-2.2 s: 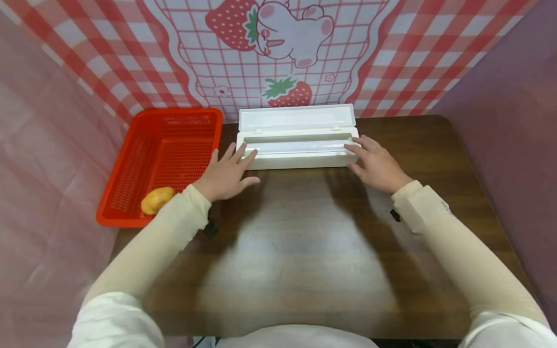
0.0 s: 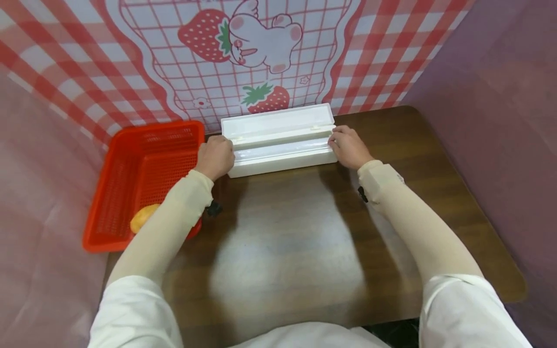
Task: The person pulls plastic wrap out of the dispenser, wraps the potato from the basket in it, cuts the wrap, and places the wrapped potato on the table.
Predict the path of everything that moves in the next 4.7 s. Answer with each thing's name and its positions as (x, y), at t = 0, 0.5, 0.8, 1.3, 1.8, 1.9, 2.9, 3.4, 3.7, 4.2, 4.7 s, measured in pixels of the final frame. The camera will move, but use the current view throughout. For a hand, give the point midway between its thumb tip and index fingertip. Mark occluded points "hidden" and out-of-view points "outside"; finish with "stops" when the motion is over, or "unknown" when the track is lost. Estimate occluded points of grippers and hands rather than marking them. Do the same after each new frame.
right hand: (335, 145) (336, 141) (336, 141) (336, 141) (335, 140) (335, 139) (336, 138) (336, 137) (336, 135) (335, 129) (334, 127)

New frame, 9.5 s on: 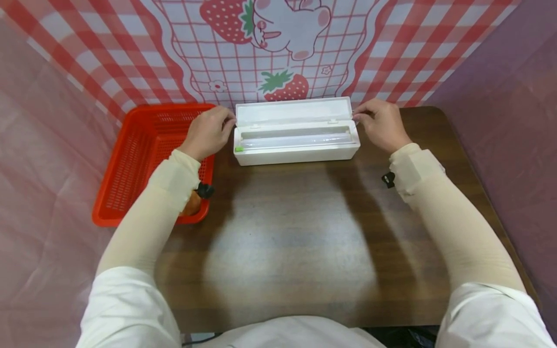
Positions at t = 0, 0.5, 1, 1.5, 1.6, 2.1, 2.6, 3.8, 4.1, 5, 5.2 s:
clear plastic wrap: (295, 130) (295, 129) (296, 128) (296, 127) (296, 127) (296, 124) (296, 122) (297, 119) stops
left hand: (241, 122) (240, 120) (239, 117) (238, 112) (238, 112) (236, 109) (236, 106) (234, 101) (234, 99) (231, 93) (232, 91)
right hand: (358, 116) (360, 111) (361, 107) (364, 103) (363, 103) (364, 98) (364, 94) (366, 88) (367, 86) (369, 79) (371, 77)

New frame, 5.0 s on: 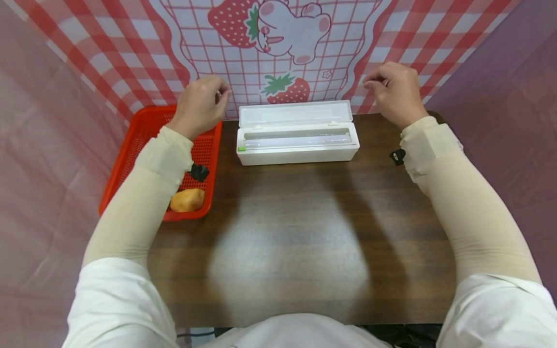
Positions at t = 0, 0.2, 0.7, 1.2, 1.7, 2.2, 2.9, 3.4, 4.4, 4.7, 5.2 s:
clear plastic wrap: (297, 116) (297, 116) (297, 114) (298, 114) (298, 112) (298, 111) (299, 110) (299, 111) (300, 113) (299, 123) (305, 159)
left hand: (236, 93) (236, 92) (236, 90) (235, 87) (235, 84) (232, 82) (232, 79) (231, 80) (230, 86) (231, 108) (242, 178)
right hand: (368, 82) (369, 80) (372, 77) (372, 74) (374, 72) (376, 68) (379, 64) (381, 65) (386, 69) (389, 89) (385, 173)

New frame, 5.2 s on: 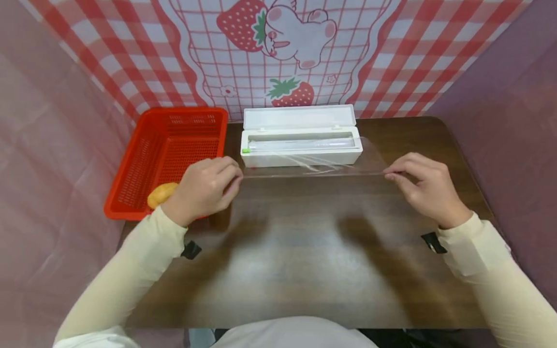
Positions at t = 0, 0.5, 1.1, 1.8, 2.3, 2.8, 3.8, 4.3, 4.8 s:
clear plastic wrap: (309, 161) (306, 195) (304, 195) (303, 199) (304, 198) (303, 198) (304, 199) (304, 198) (303, 194)
left hand: (247, 179) (253, 223) (259, 231) (259, 235) (257, 236) (258, 233) (256, 237) (255, 237) (245, 215)
right hand: (388, 176) (367, 225) (358, 226) (358, 240) (360, 240) (358, 231) (364, 240) (365, 234) (371, 199)

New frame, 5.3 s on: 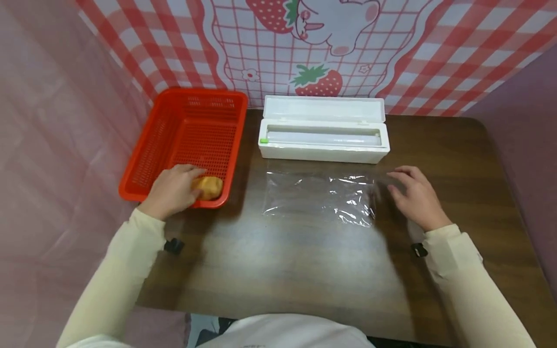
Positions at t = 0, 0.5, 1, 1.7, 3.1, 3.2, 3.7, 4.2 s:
yellow potato: (207, 188) (209, 185) (206, 155) (323, 196) (326, 202) stops
left hand: (211, 181) (221, 188) (216, 160) (330, 196) (334, 203) (335, 203) (323, 212) (322, 212)
right hand: (392, 181) (396, 184) (394, 187) (348, 216) (339, 214) (337, 211) stops

